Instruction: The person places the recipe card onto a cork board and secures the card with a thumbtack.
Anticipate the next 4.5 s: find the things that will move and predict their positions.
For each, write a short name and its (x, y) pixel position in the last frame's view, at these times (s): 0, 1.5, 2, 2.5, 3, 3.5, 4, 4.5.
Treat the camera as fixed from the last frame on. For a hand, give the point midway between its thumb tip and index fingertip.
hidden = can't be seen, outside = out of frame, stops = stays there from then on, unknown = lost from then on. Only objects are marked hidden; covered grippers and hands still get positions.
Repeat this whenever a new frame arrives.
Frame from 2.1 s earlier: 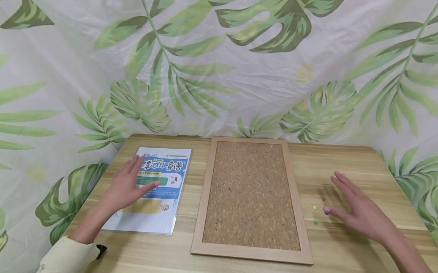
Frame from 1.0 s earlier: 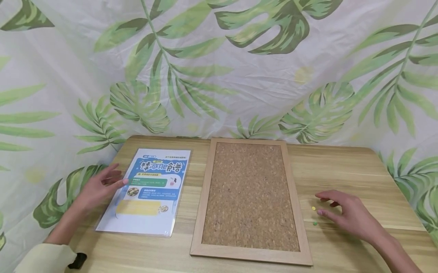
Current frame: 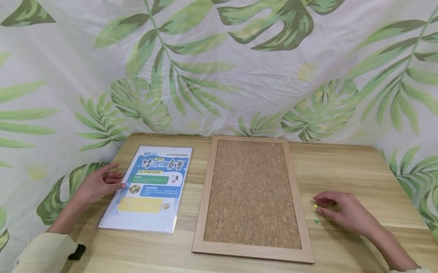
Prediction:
laminated recipe card: (151, 186) (155, 185) (156, 189) (164, 178) (186, 177) (208, 180) (225, 186) (240, 189)
left hand: (117, 174) (119, 173) (120, 175) (123, 171) (146, 168) (170, 168) (189, 174) (201, 175)
right hand: (305, 205) (303, 204) (305, 202) (304, 198) (304, 196) (300, 193) (294, 190) (289, 187)

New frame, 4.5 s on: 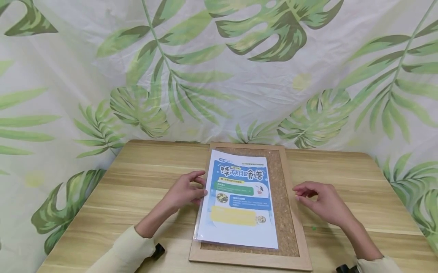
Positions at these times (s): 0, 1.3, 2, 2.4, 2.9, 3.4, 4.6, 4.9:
laminated recipe card: (237, 196) (249, 199) stops
left hand: (199, 181) (210, 184) stops
right hand: (286, 193) (250, 168) (229, 162) (225, 159) (220, 158) (217, 156) (214, 152) (214, 152)

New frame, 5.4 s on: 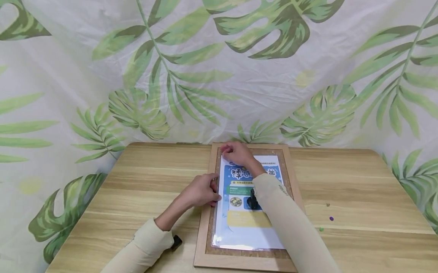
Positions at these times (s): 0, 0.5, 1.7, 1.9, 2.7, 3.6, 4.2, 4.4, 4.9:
right hand: (214, 152) (215, 151) (216, 151) (216, 151) (216, 151) (221, 152) (228, 161) (229, 165) (235, 172)

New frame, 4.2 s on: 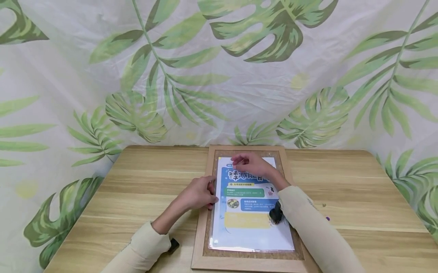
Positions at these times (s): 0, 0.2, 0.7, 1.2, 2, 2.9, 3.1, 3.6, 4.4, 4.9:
right hand: (225, 163) (226, 167) (232, 173) (239, 177) (254, 182) (279, 188) (286, 192) (302, 197) (313, 205) (311, 205)

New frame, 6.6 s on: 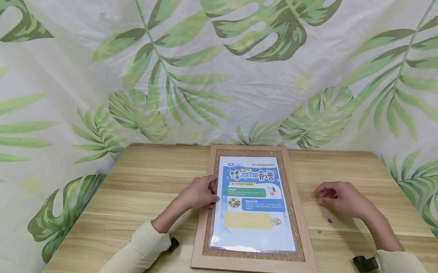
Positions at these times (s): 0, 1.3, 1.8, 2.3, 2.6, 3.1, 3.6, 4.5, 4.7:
right hand: (308, 197) (288, 172) (281, 165) (275, 165) (274, 165) (271, 163) (267, 160) (266, 156) (265, 155)

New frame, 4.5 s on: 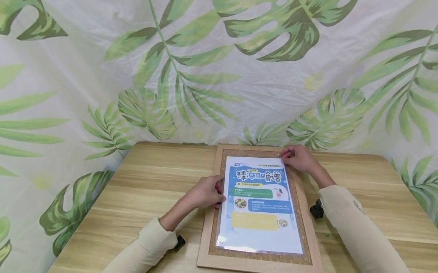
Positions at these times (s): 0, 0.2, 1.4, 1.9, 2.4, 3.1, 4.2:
right hand: (273, 157) (272, 156) (272, 155) (272, 156) (272, 156) (275, 161) (279, 170)

